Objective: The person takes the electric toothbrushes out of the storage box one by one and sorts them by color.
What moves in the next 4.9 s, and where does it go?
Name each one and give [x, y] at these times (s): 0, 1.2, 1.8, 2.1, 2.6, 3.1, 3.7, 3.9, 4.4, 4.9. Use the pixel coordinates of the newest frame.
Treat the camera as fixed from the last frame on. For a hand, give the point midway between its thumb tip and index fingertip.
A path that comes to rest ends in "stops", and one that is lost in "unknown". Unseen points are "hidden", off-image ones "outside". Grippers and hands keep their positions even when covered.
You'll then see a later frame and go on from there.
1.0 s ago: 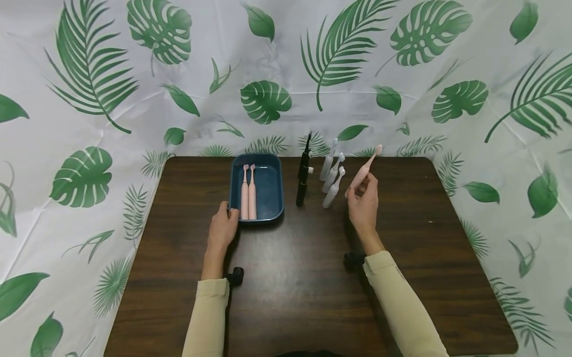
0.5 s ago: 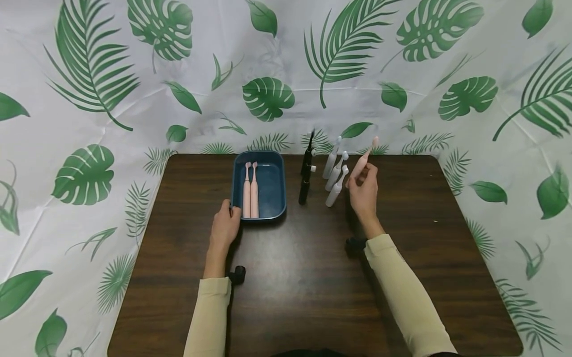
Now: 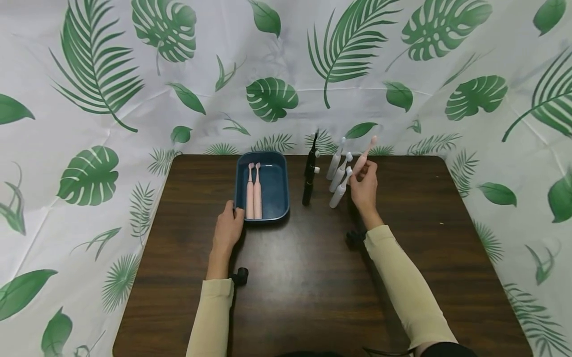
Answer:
right hand: [360, 167] [359, 168] [363, 170] [370, 178] [333, 205] [276, 205] [261, 203] stops

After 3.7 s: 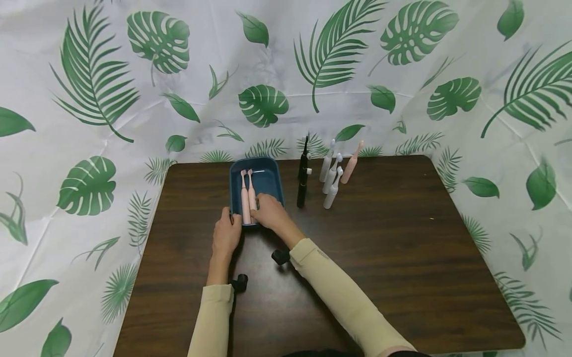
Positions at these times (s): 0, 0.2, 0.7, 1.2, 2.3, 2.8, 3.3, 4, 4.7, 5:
pink electric toothbrush: [252, 197] [252, 198] [251, 197] [251, 195] [249, 186] [251, 182] [256, 180] [278, 192] [313, 199] [328, 200]
right hand: [256, 205] [256, 204] [256, 206] [256, 206] [254, 196] [255, 192] [261, 193] [280, 205] [312, 207] [327, 209]

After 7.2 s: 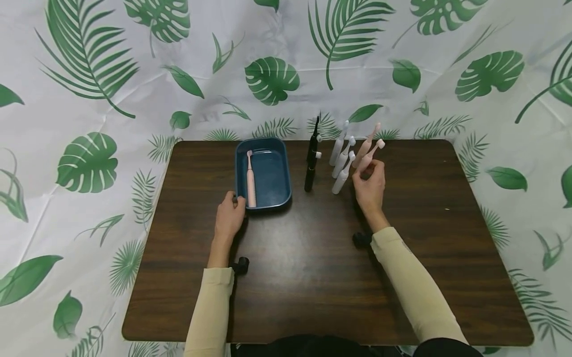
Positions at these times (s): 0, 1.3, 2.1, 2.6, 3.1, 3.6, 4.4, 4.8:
pink electric toothbrush: [250, 182] [250, 182] [250, 182] [250, 182] [248, 183] [248, 182] [252, 171] [258, 163]
right hand: [366, 167] [365, 197] [276, 194] [260, 186] [254, 194] [253, 194] [257, 182] [262, 177]

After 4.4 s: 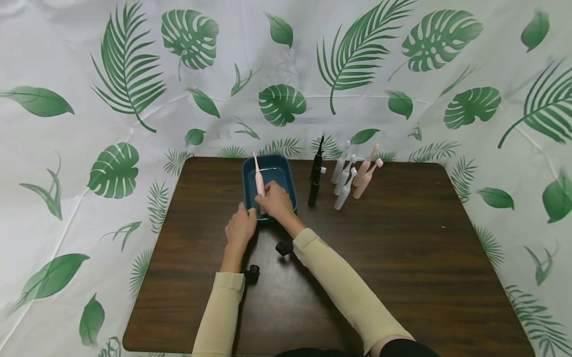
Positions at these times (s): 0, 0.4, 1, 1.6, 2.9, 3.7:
pink electric toothbrush: [260, 183] [266, 176] [286, 175] [315, 192] [369, 190] [368, 191]
right hand: [264, 193] [270, 188] [289, 189] [316, 203] [368, 198] [366, 198]

